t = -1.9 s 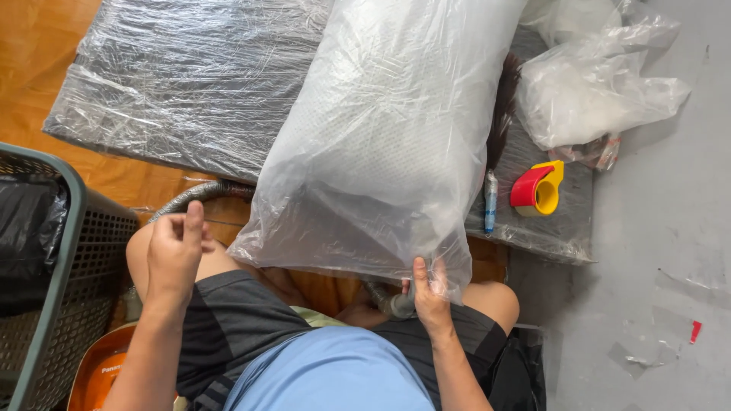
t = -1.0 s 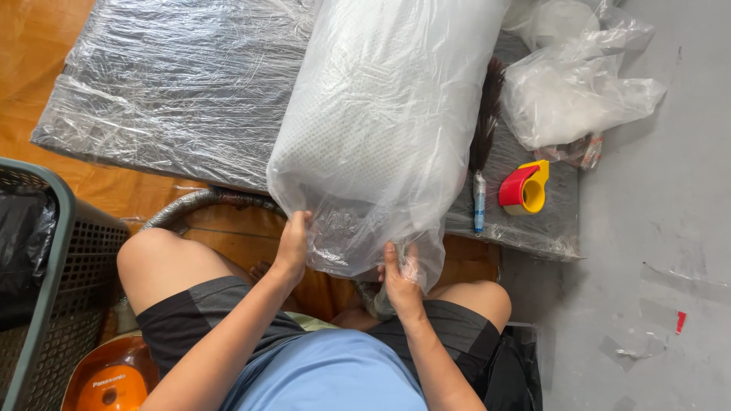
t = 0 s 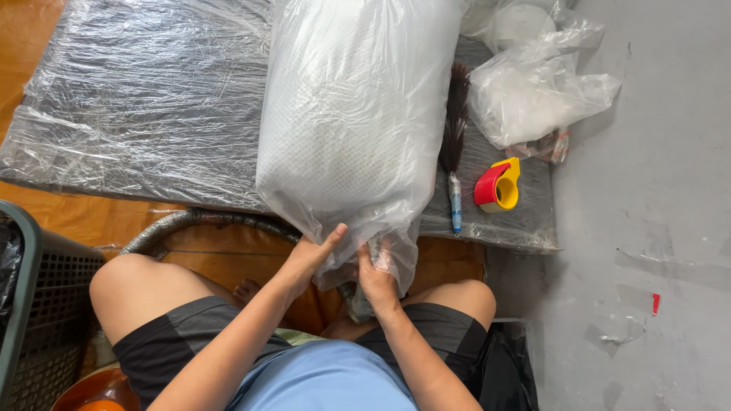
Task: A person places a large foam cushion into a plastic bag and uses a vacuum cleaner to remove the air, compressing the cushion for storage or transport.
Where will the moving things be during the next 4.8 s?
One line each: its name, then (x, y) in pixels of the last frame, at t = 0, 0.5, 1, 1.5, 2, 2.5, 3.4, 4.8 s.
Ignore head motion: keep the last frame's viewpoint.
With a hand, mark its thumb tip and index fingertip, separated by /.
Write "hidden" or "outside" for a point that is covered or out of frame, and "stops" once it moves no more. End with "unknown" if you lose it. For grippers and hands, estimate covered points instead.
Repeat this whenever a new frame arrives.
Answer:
white cushion in clear plastic bag: (354, 123) (354, 119) (353, 114) (354, 114) (353, 116) (358, 114) (346, 111) (325, 112)
grey vacuum hose: (234, 218) (234, 218) (234, 218) (244, 212) (233, 219) (229, 221) (211, 247) (16, 295)
left hand: (350, 220)/(322, 228) (363, 242)/(337, 233) (367, 237)/(344, 229) (362, 240)/(351, 236) (363, 244)/(340, 237) (353, 242)/(337, 250) (328, 268)/(313, 272) outside
right hand: (358, 242)/(372, 239) (340, 258)/(365, 230) (340, 260)/(359, 238) (435, 252)/(414, 259) (354, 253)/(358, 246) (346, 238)/(350, 240) (308, 250)/(315, 236) (310, 254)/(310, 248)

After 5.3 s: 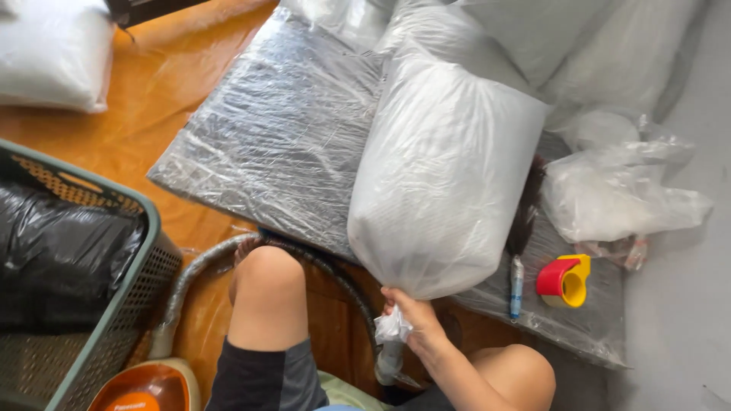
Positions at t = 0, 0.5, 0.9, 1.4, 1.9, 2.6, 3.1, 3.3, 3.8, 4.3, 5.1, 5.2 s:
grey vacuum hose: (268, 239) (311, 250) (288, 236) (262, 231) (260, 231) (255, 232) (254, 232) (253, 232) (252, 233) (247, 233) stops

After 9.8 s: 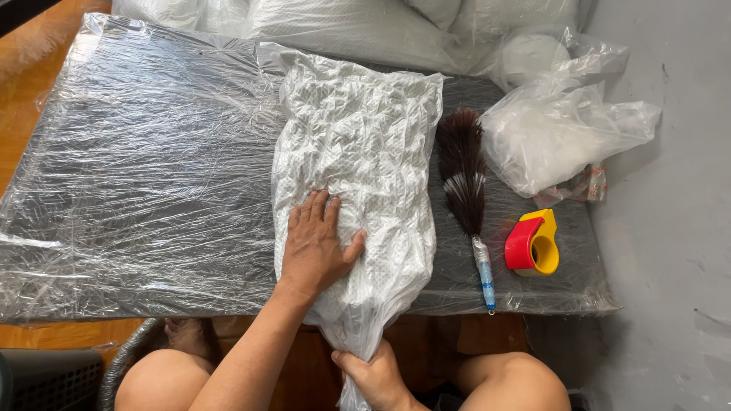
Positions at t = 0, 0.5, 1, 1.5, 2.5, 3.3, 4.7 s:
right hand: (342, 357)/(341, 357) (341, 354)/(339, 356) (340, 353)/(339, 353) (342, 349)/(340, 350) (342, 348)/(340, 348) (344, 345)/(343, 345) (343, 340)/(340, 340)

